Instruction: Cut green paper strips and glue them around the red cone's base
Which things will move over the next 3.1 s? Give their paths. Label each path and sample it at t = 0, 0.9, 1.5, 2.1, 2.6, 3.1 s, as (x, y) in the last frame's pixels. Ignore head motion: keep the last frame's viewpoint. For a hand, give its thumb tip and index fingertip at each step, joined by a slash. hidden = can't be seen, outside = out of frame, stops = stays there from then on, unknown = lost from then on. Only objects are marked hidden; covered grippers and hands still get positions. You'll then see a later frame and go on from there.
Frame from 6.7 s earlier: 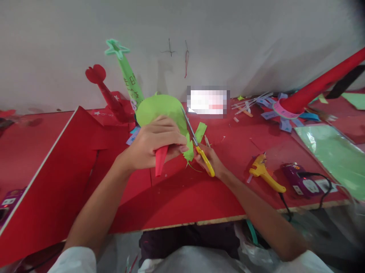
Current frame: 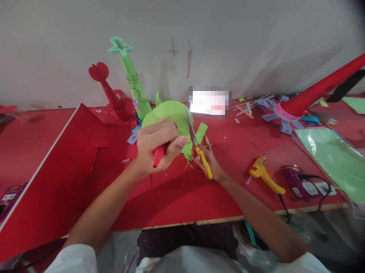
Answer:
left hand: (188, 139)/(173, 152) (187, 144)/(162, 151) (183, 143)/(166, 152) (190, 163)/(163, 157) (184, 136)/(173, 141) (194, 159)/(173, 148)

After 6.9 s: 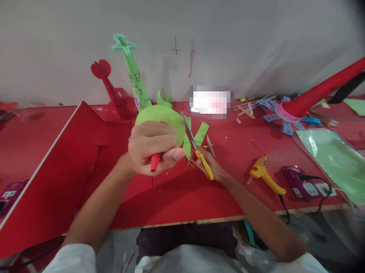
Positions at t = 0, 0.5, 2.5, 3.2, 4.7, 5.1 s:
red paper cone with round green base: (157, 141) (153, 142) (181, 144) (180, 145) (215, 134) (219, 134)
scissors with yellow and red handles: (196, 149) (196, 149) (212, 139) (209, 135) (208, 127) (208, 127)
curved green paper offcut: hidden hidden hidden (179, 128) (175, 129) (186, 125)
left hand: (189, 155)/(160, 157) (181, 151)/(154, 159) (180, 116)/(186, 122) (180, 150)/(183, 141) (164, 150)/(165, 149) (180, 136)/(183, 137)
right hand: (194, 159)/(195, 161) (192, 159)/(197, 161) (202, 141)/(208, 146) (214, 140)/(216, 134) (210, 137)/(211, 137) (218, 133)/(217, 134)

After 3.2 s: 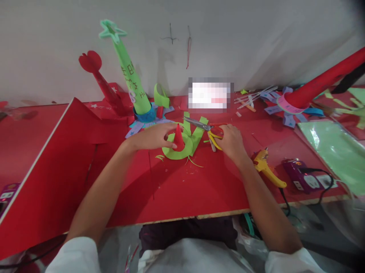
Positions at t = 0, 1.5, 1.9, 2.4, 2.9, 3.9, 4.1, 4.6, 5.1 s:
red paper cone with round green base: (179, 141) (215, 129) (218, 128) (217, 128) (218, 131) (217, 131) (220, 129) (211, 133) (202, 137)
scissors with yellow and red handles: (208, 130) (217, 130) stops
curved green paper offcut: (176, 124) (173, 125) (184, 121) (182, 121) (112, 130) (101, 133) stops
thin green paper sliver: (194, 163) (194, 163) (194, 163) (194, 163) (194, 163) (194, 163) (194, 163) (176, 144) (116, 135)
left hand: (178, 146)/(181, 137) (162, 147)/(163, 145) (178, 132)/(182, 133) (174, 121)/(179, 122) (110, 133)/(118, 131) (147, 145)/(148, 144) (178, 153)/(164, 152) (162, 154)/(163, 154) unknown
right hand: (214, 135)/(215, 129) (209, 132)/(210, 131) (217, 127)/(217, 128) (214, 130)/(212, 128) (214, 132)/(213, 126) (214, 131)/(213, 123) (217, 130)/(216, 122) (208, 134)/(207, 127) (198, 139)/(199, 133)

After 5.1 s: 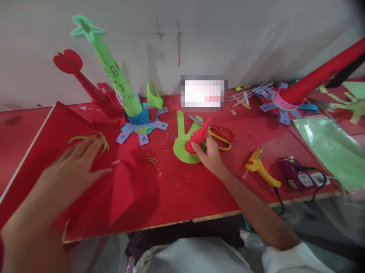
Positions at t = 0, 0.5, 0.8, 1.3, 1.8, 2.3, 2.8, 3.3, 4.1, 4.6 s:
red paper cone with round green base: (196, 140) (174, 146) (175, 145) (166, 139) (162, 137) (129, 129) (120, 133) (111, 137) stops
straight green paper strip: (181, 125) (181, 125) (181, 125) (181, 125) (181, 125) (181, 125) (180, 134) (179, 137) (168, 145) (166, 162)
right hand: (192, 142)/(192, 136) (185, 135)/(182, 135) (187, 147)/(181, 145) (196, 143)/(194, 142) (194, 145)/(192, 142) (180, 154)/(177, 143) (180, 153)/(176, 148) (184, 150)/(178, 151) (188, 149)/(186, 150) (176, 173)/(174, 177)

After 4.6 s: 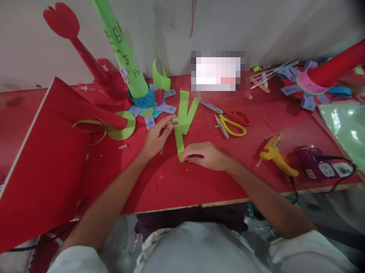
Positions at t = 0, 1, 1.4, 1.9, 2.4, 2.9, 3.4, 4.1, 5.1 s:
yellow hot glue gun: (274, 154) (271, 150) (263, 150) (223, 127) (209, 120) (220, 119) (217, 123) (217, 131) (220, 131)
straight green paper strip: (179, 142) (191, 144) stops
left hand: (172, 125)/(176, 116) (185, 149)/(189, 146) (185, 148)/(189, 147) (185, 149)/(190, 147) (184, 148)/(189, 147) (184, 148)/(189, 146) (183, 147)/(189, 146) (183, 147)/(188, 146) (182, 147)/(191, 144)
right hand: (185, 158)/(182, 162) (272, 155)/(267, 145) (266, 165)/(273, 149) (232, 140)/(229, 124) (226, 125)/(213, 111) (223, 123)/(221, 118) (214, 130)/(220, 123) (220, 138)/(219, 125) (224, 137)/(223, 129)

